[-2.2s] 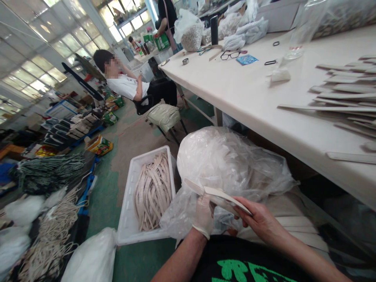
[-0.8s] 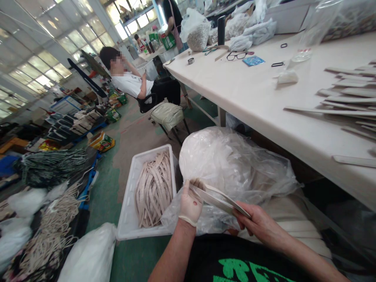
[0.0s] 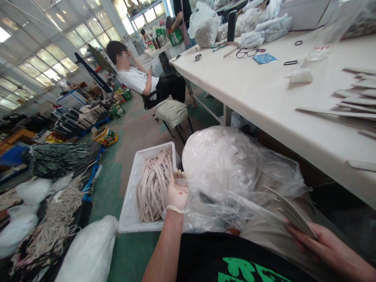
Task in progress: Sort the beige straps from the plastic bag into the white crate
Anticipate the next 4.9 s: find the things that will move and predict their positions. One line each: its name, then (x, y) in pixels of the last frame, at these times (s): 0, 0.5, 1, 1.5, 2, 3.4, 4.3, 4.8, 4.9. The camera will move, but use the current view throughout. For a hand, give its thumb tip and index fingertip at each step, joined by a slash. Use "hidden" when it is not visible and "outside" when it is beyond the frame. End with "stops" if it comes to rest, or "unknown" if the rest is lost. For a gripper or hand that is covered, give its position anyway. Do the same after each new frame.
bunch of beige straps: (285, 215) (256, 185) (235, 184) (232, 184) (231, 195) (226, 187) (224, 192) stops
left hand: (171, 175)/(174, 171) (152, 175)/(125, 172) (194, 177)/(203, 176) (223, 185)/(226, 186) (202, 177)/(205, 177) (205, 179)/(210, 179) (209, 182)/(213, 183) (207, 179)/(211, 182) (211, 181)/(215, 185)
right hand: (287, 225)/(303, 248) (252, 197)/(258, 215) (230, 192)/(235, 206) (229, 192)/(233, 205) (232, 199)/(238, 215) (224, 197)/(222, 200) (228, 200)/(231, 208) (222, 196)/(224, 206) (221, 196)/(223, 206)

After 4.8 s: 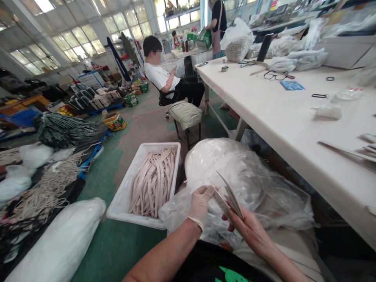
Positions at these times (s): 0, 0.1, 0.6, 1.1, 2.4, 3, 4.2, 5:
bunch of beige straps: (231, 201) (229, 202) (233, 202) (230, 209) (229, 218) (250, 207) (235, 207) (234, 208)
left hand: (216, 188)/(217, 192) (219, 191)/(220, 196) (219, 190)/(219, 193) (205, 182)/(203, 180) (204, 185)/(205, 186) (175, 182)/(174, 177) (228, 199)/(227, 198) (223, 199)/(224, 202)
right hand: (227, 208)/(225, 219) (225, 208)/(224, 219) (229, 211)/(233, 225) (229, 216)/(236, 231) (241, 229)/(233, 226) (242, 212)/(245, 229) (236, 216)/(241, 228) (235, 217)/(239, 231)

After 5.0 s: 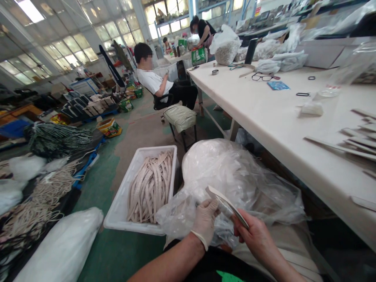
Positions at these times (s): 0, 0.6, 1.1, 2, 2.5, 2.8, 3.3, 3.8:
left hand: (218, 199)/(220, 201) (209, 189)/(211, 187) (215, 192)/(217, 190) (222, 195)/(225, 199) (223, 198)/(226, 203) (219, 196)/(222, 199) (224, 198)/(225, 201) unknown
right hand: (231, 216)/(236, 230) (234, 223)/(240, 235) (233, 216)/(235, 227) (228, 211)/(229, 225) (231, 213)/(235, 226) (230, 215)/(236, 229) stops

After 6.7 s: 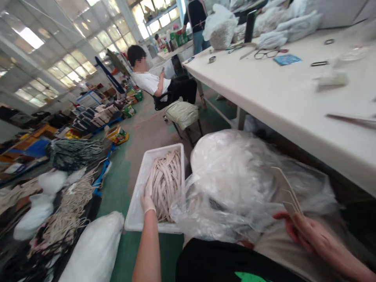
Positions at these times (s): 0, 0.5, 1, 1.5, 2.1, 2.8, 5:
bunch of beige straps: (289, 200) (296, 204) (291, 200) (251, 203) (257, 208) (271, 204) hidden
right hand: (299, 212)/(280, 224) (287, 214)/(283, 222) (282, 210)/(275, 219) (247, 217)/(254, 232) (254, 218)/(259, 226) (272, 208)/(262, 220) unknown

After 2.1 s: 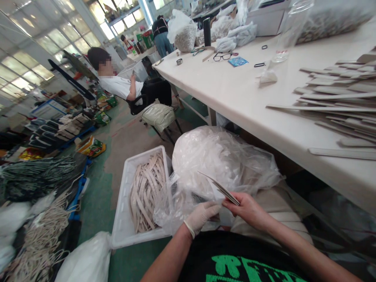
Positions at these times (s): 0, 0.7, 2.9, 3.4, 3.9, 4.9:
bunch of beige straps: (224, 192) (234, 186) hidden (206, 192) (213, 194) (210, 200)
single beige strap: hidden hidden (174, 190) (187, 193) (197, 193) (199, 197)
left hand: (224, 207)/(229, 211) (219, 196)/(221, 200) (163, 183)/(171, 171) (177, 189)/(192, 183) (181, 188)/(194, 181) (179, 178)/(189, 176)
right hand: (222, 201)/(227, 207) (234, 190)/(230, 202) unknown

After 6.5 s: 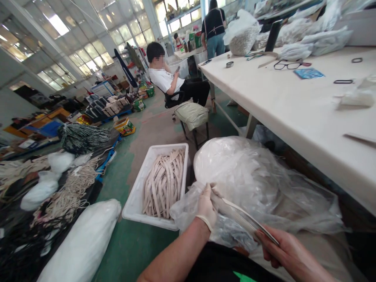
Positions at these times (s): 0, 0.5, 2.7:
bunch of beige straps: (247, 219) (281, 206) hidden
single beige strap: (235, 217) (259, 241) (250, 196)
left hand: (211, 184)/(217, 187) (215, 185)/(221, 188) (260, 214)/(272, 224)
right hand: (252, 228)/(260, 249) (263, 217)/(253, 216) unknown

